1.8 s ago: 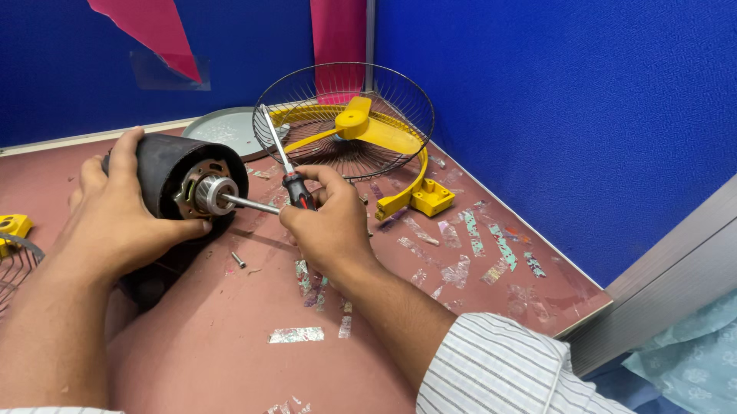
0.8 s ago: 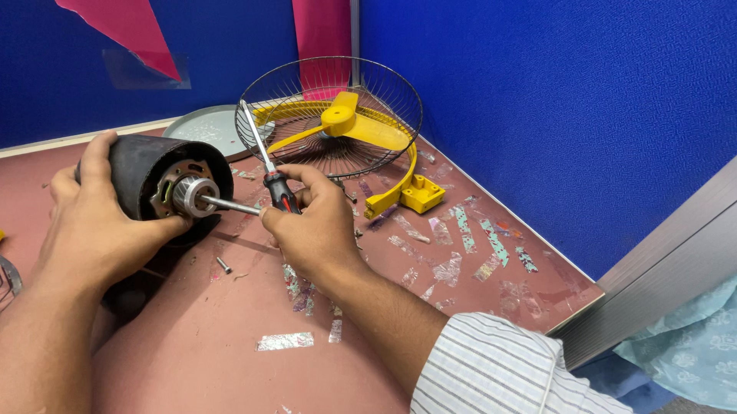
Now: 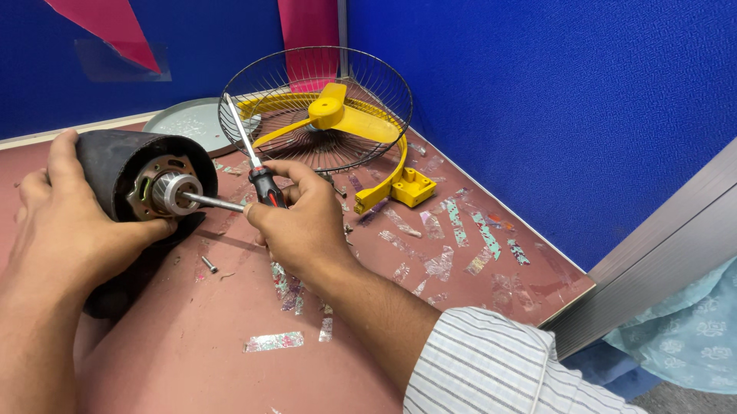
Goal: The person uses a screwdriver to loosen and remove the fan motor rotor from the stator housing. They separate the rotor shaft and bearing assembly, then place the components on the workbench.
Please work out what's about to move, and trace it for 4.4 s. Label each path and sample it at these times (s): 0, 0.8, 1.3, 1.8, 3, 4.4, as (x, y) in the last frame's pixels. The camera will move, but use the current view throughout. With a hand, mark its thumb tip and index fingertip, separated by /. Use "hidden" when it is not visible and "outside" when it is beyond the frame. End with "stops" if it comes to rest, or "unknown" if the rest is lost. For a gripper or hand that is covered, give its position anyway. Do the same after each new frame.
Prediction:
red and black screwdriver: (264, 182) (259, 183) (261, 183) (253, 187) (245, 186) (242, 203)
left hand: (167, 237)/(53, 135) (163, 229)/(55, 130) (162, 232)/(60, 128) (163, 229)/(61, 131) (158, 228)/(65, 126) (167, 236)/(73, 125)
right hand: (253, 210)/(262, 167) (248, 215)/(260, 169) (250, 214)/(260, 168) (240, 215)/(251, 176) (229, 229)/(241, 166) (229, 240)/(237, 193)

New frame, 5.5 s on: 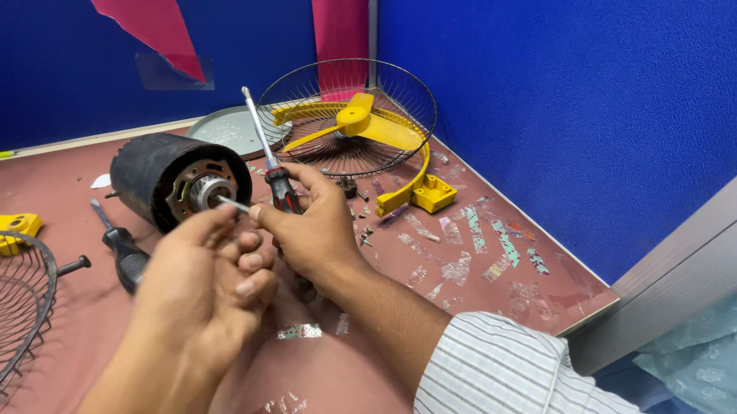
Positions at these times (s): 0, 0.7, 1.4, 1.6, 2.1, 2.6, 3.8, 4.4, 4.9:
black plastic motor housing: (173, 178) (173, 178) (173, 178) (173, 178) (173, 178) (178, 186) (166, 164) (112, 129) (129, 149)
metal fan motor with shaft: (206, 191) (200, 187) (207, 193) (207, 197) (210, 199) (211, 197) (218, 201) (179, 165) (200, 177)
red and black screwdriver: (280, 184) (284, 176) (286, 185) (284, 196) (283, 198) (301, 191) (291, 216) (284, 210) (294, 206)
left hand: (232, 193)/(246, 211) (234, 187)/(249, 205) (185, 207)/(205, 216) (159, 237)/(156, 220) (136, 205)/(113, 142) (198, 205)/(120, 120) (180, 160)/(125, 114) (101, 121)/(43, 82) (122, 129)/(76, 119)
right hand: (253, 208)/(267, 173) (260, 205)/(275, 163) (271, 222)/(278, 172) (270, 229)/(276, 188) (268, 234)/(276, 190) (274, 213)/(287, 194) (268, 237)/(264, 240) (265, 243)/(238, 233) (276, 238)/(251, 233)

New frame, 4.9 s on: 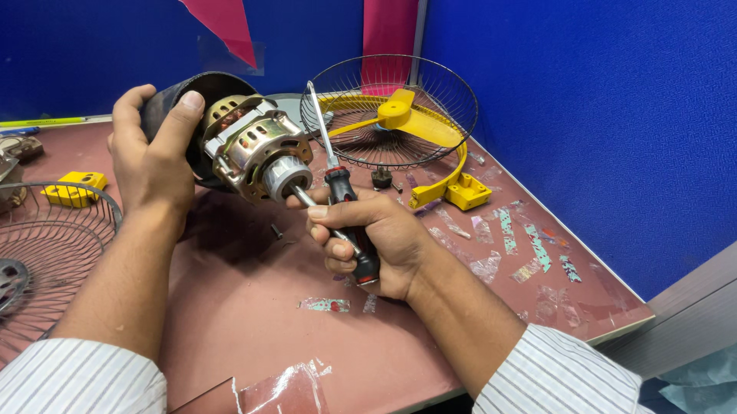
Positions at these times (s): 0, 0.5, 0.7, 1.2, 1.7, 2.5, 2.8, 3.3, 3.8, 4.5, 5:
black plastic motor housing: (193, 118) (200, 143) (220, 154) (202, 158) stops
metal fan motor with shaft: (258, 147) (270, 109) (278, 116) (250, 133) (247, 164) (229, 214) (227, 228) (214, 241) (214, 253) (196, 247) (192, 253)
red and black screwdriver: (340, 184) (359, 173) (360, 173) (350, 178) (344, 186) (323, 207) (328, 206) (328, 147) (330, 166) (323, 192) (334, 203)
left hand: (190, 99)/(148, 88) (204, 126)/(149, 100) (219, 150)/(191, 107) (178, 103)/(216, 81) (241, 171)/(227, 111) (246, 249)/(223, 170) (242, 253)/(206, 188) (242, 282)/(173, 201) (249, 291)/(174, 214) (230, 270)/(149, 208) (223, 275)/(142, 214)
right hand: (321, 211)/(298, 206) (338, 196)/(323, 180) (335, 192)/(326, 179) (334, 202)/(304, 195) (334, 209)/(309, 208) (319, 235)/(298, 243) (312, 234)/(315, 237) (336, 182)/(333, 177) (330, 203)/(332, 194) (329, 218)/(334, 196) (332, 212)/(344, 203)

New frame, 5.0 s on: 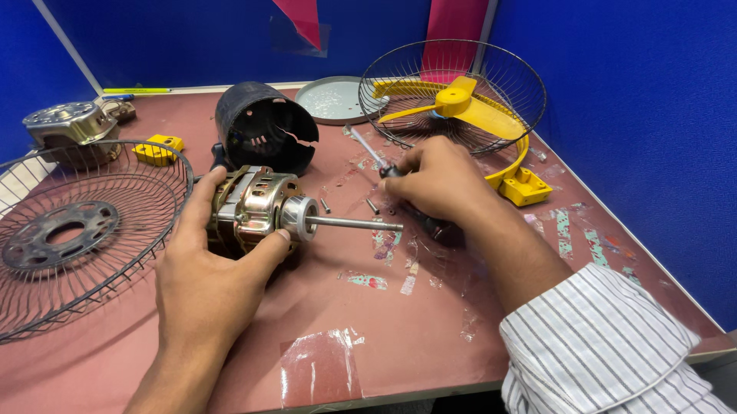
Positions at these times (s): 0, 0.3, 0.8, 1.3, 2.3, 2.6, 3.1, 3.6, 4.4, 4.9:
metal fan motor with shaft: (258, 209) (258, 208) (257, 209) (265, 215) (275, 220) (272, 217) (273, 217) (267, 216) (271, 227) (278, 233)
red and black screwdriver: (393, 177) (386, 183) (409, 239) stops
small silver screw: (325, 206) (325, 206) (314, 195) (299, 180) (302, 187) (299, 185) hidden hidden hidden hidden
left hand: (283, 233)/(218, 168) (281, 235)/(221, 168) (280, 236)/(220, 169) (263, 251)/(244, 170) (266, 260)/(258, 175) (267, 254)/(260, 172) (267, 255)/(256, 172) (270, 252)/(251, 162) (301, 199)/(276, 181) (314, 199)/(279, 173)
right hand: (387, 188)/(399, 181) (374, 199)/(389, 177) (338, 193)/(345, 188) (312, 188)/(308, 186) (306, 199)/(290, 169) (308, 198)/(285, 176) (305, 194)/(280, 169) (307, 191)/(294, 179) (304, 190)/(302, 189) (316, 189)/(308, 191)

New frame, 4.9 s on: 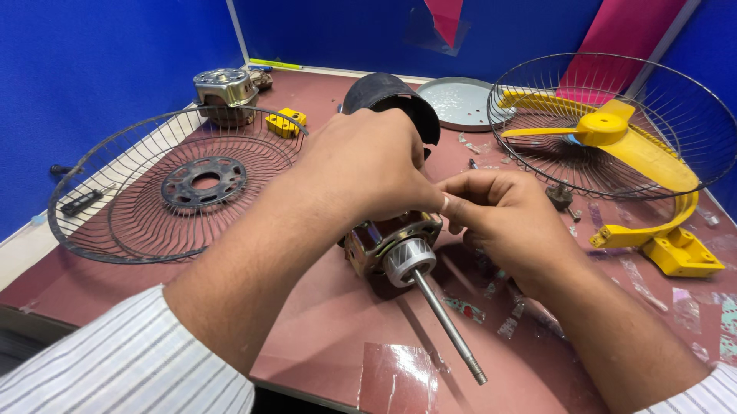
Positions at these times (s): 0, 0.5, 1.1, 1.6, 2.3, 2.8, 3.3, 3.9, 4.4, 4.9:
metal fan motor with shaft: (391, 239) (399, 244) (378, 224) (410, 180) (399, 182) (396, 185) stops
left hand: (439, 216)/(407, 178) (432, 196)/(400, 179) (388, 174)/(364, 164) (403, 164)/(386, 145) (382, 193)/(360, 177) (382, 190)/(360, 176) (381, 194)/(361, 177) (382, 196)/(361, 178) (383, 193)/(360, 179) (380, 196)/(357, 183)
right hand: (437, 203)/(427, 202) (443, 198)/(426, 226) (406, 205)/(376, 230) (419, 222)/(437, 145) (409, 232)/(443, 157) (419, 235)/(437, 227) (417, 240)/(465, 185) (412, 235)/(460, 194) (422, 228)/(456, 188) (415, 239)/(455, 178)

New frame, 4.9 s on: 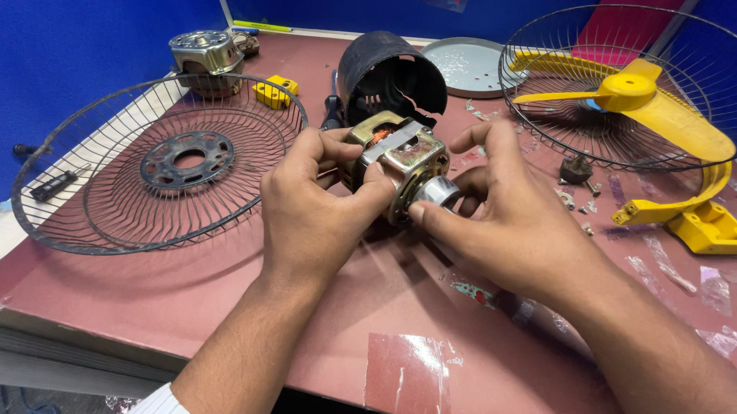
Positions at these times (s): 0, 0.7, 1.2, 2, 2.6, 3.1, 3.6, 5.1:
metal fan motor with shaft: (397, 160) (406, 156) (409, 154) (406, 158) (405, 158) (409, 164) (410, 163) (417, 164)
red and black screwdriver: (481, 145) (481, 145) (481, 145) (481, 145) (481, 145) (481, 145) (548, 150) (541, 258)
left hand: (380, 170)/(354, 156) (383, 167)/(359, 157) (393, 168)/(365, 164) (387, 169)/(362, 168) (385, 170)/(360, 170) (388, 167)/(366, 162) (387, 165)/(367, 159) (382, 180)/(372, 152)
right hand: (419, 217)/(462, 148) (421, 219)/(454, 143) (425, 211)/(462, 133) (428, 201)/(459, 121) (428, 212)/(474, 164) (535, 174)/(554, 168) (529, 171)/(544, 133) (533, 284)/(552, 270)

